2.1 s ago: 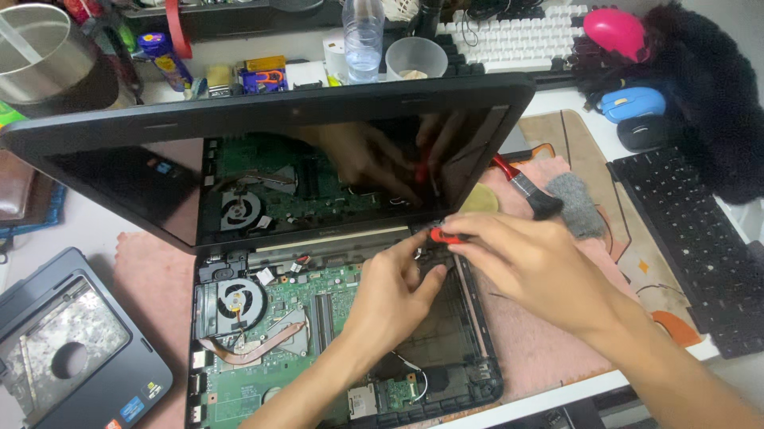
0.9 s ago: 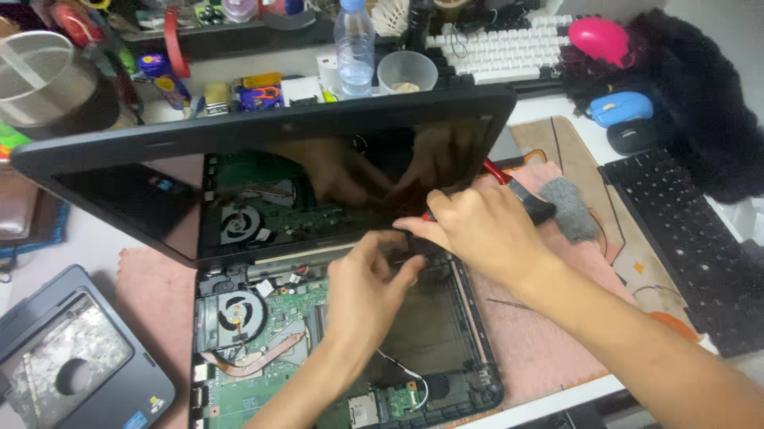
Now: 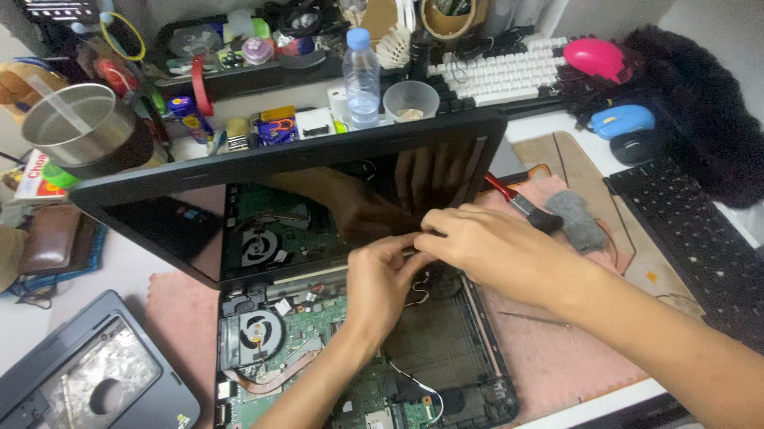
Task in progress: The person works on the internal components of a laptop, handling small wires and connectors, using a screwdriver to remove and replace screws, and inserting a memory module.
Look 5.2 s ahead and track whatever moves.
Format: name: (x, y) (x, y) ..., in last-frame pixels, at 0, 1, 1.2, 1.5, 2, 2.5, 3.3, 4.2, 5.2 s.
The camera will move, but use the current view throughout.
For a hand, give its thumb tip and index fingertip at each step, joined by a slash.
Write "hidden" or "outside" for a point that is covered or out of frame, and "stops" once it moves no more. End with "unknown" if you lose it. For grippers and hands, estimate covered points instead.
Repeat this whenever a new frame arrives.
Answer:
small red-handled screwdriver: hidden hidden hidden (429, 244) (430, 238) (422, 245) (421, 245) hidden (530, 283)
left hand: (435, 253)/(426, 249) (438, 258)/(425, 240) (439, 259)/(426, 241) (430, 256)/(421, 238) (430, 251)/(421, 238) (437, 253)/(417, 252) (435, 254)/(412, 256) (413, 361)/(404, 337) (380, 370)/(386, 353)
right hand: (461, 255)/(423, 247) (460, 258)/(452, 252) (424, 247)/(458, 241) (434, 260)/(447, 237) (428, 251)/(449, 235) (435, 249)/(434, 236) (408, 231)/(445, 226) (407, 250)/(458, 245) (516, 290)/(502, 276)

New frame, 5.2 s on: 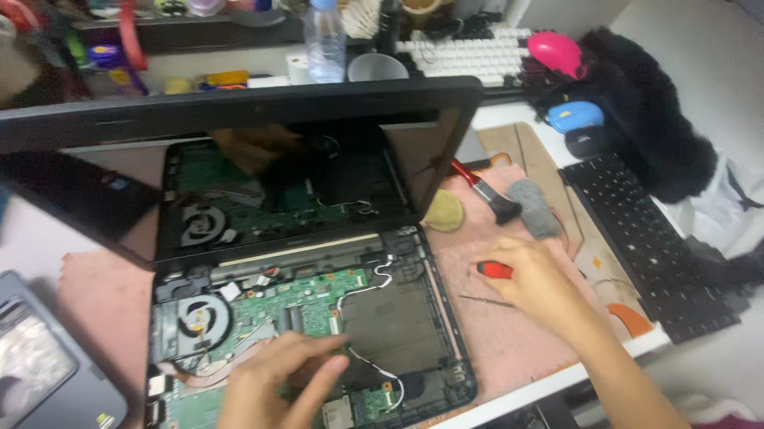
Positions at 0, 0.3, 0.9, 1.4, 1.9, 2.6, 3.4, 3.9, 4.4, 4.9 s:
small red-handled screwdriver: (493, 269) (490, 269) (381, 377) (297, 315) (173, 298) (105, 285) (135, 268) (149, 266) (133, 270) (149, 280)
left hand: (344, 359)/(349, 341) (376, 365)/(381, 346) (349, 373)/(350, 354) (249, 362)/(252, 358) (186, 326)/(168, 331) (177, 289)/(169, 288) (181, 287)/(189, 269) (175, 291)/(192, 270) (152, 273)/(117, 251) (151, 279)/(149, 244)
right hand: (480, 276)/(467, 262) (487, 278)/(476, 263) (356, 373)/(339, 370) (281, 341)/(259, 323) (184, 311)/(165, 262) (126, 295)/(83, 266) (149, 278)/(119, 252) (162, 274)/(136, 249) (146, 277)/(105, 242) (220, 264)/(133, 265)

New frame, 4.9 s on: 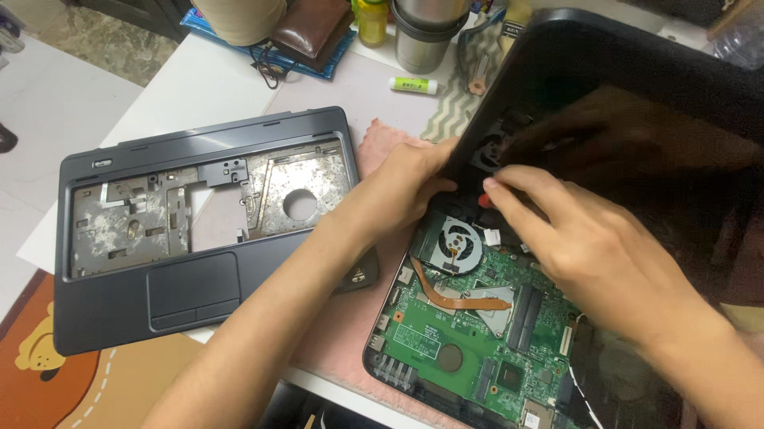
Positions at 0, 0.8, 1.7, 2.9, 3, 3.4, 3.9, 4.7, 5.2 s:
small red-handled screwdriver: (486, 200) (501, 193) hidden hidden hidden (507, 205) (495, 212) (497, 212) (502, 207)
left hand: (450, 191)/(481, 163) (448, 189)/(476, 162) (510, 216)/(496, 185) (514, 216)/(509, 190) (519, 224)/(509, 189) (509, 217)/(506, 195) (468, 186)/(464, 134) (466, 187)/(503, 151) (464, 186)/(495, 148)
right hand: (554, 225)/(497, 182) (487, 206)/(535, 204) (505, 181)/(526, 210) (529, 206)/(523, 211) (521, 204)/(533, 210) (551, 210)/(531, 198) (483, 200)/(546, 216) (511, 211)/(508, 196) (515, 212)/(509, 179)

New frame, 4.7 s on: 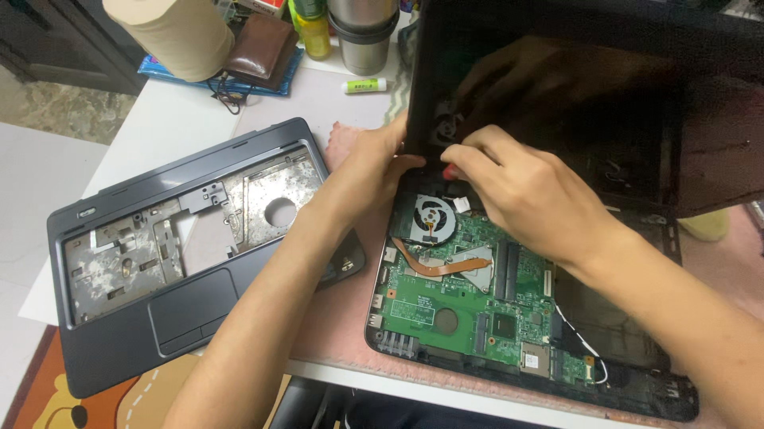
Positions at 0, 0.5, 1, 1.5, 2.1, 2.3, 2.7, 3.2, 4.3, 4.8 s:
small red-handled screwdriver: (451, 173) (453, 166) (464, 164) (473, 161) (461, 175) (462, 176) (456, 175) (543, 219) hidden hidden
left hand: (423, 161)/(446, 120) (423, 161)/(441, 120) (432, 159)/(445, 114) (422, 159)/(433, 120) (429, 159)/(434, 113) (435, 158)/(434, 114) (425, 160)/(437, 109) (428, 166)/(427, 139) (456, 231)/(450, 179) (453, 232)/(448, 178)
right hand: (464, 170)/(457, 157) (465, 168)/(452, 140) (461, 167)/(460, 150) (479, 160)/(466, 141) (466, 163)/(458, 155) (463, 162)/(460, 150) (464, 167)/(465, 162) (552, 225)/(558, 213) outside unknown

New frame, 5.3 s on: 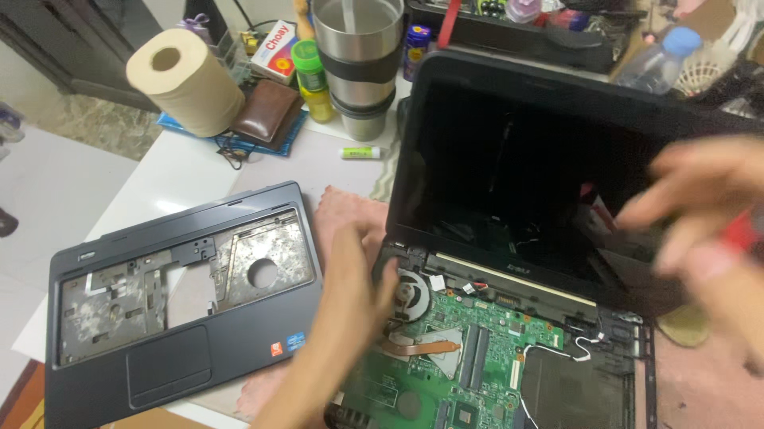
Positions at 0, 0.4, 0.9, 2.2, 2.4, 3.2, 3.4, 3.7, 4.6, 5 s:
small red-handled screwdriver: (731, 238) (473, 253) (426, 248) (418, 248) (417, 249) (429, 232) (426, 252) (419, 251) hidden hidden
left hand: (392, 261)/(389, 231) (404, 242)/(419, 217) (400, 242)/(415, 220) (397, 242)/(409, 222) (399, 243)/(412, 219) (396, 244)/(412, 216) (411, 243)/(408, 220) (409, 244)/(413, 215) (408, 240)/(418, 214) (392, 229)/(400, 212)
right hand: (657, 259)/(619, 191) (445, 291)/(460, 263) (453, 253)/(430, 252) (473, 268)/(426, 262) (447, 256)/(436, 256) (408, 245)/(443, 231) (413, 238)/(468, 242) (413, 261)/(430, 239) (428, 247)/(428, 254) (429, 247)/(422, 258)

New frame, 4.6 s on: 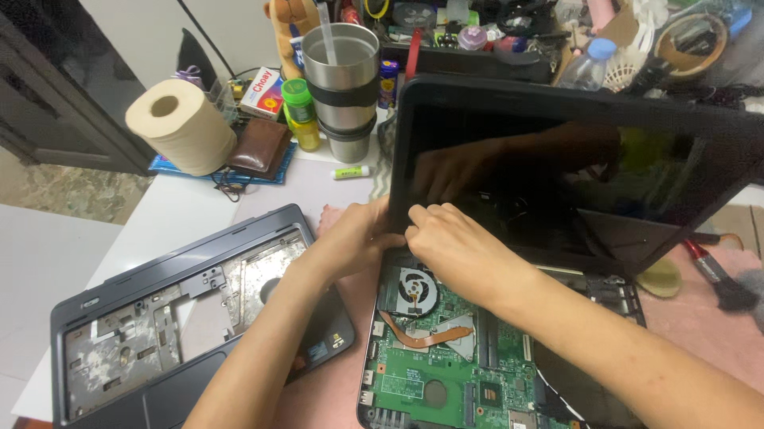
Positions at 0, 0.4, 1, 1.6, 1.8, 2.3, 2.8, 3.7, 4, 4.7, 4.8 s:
small red-handled screwdriver: hidden hidden hidden hidden hidden hidden hidden hidden (436, 246) (506, 283) (509, 287)
left hand: (409, 243)/(415, 219) (392, 237)/(397, 220) (410, 242)/(418, 214) (411, 244)/(417, 220) (411, 244)/(417, 221) (411, 243)/(417, 218) (408, 243)/(415, 218) (411, 242)/(418, 214) (407, 244)/(420, 215) (405, 266)/(404, 252) (433, 288)/(433, 281)
right hand: (429, 244)/(431, 250) (429, 245)/(425, 256) (466, 242)/(460, 249) (438, 247)/(443, 245) (439, 246)/(445, 245) (428, 244)/(443, 245) (439, 242)/(451, 245) (428, 240)/(440, 244) (462, 235)/(443, 226) (493, 281)/(486, 270) (491, 287)/(486, 282)

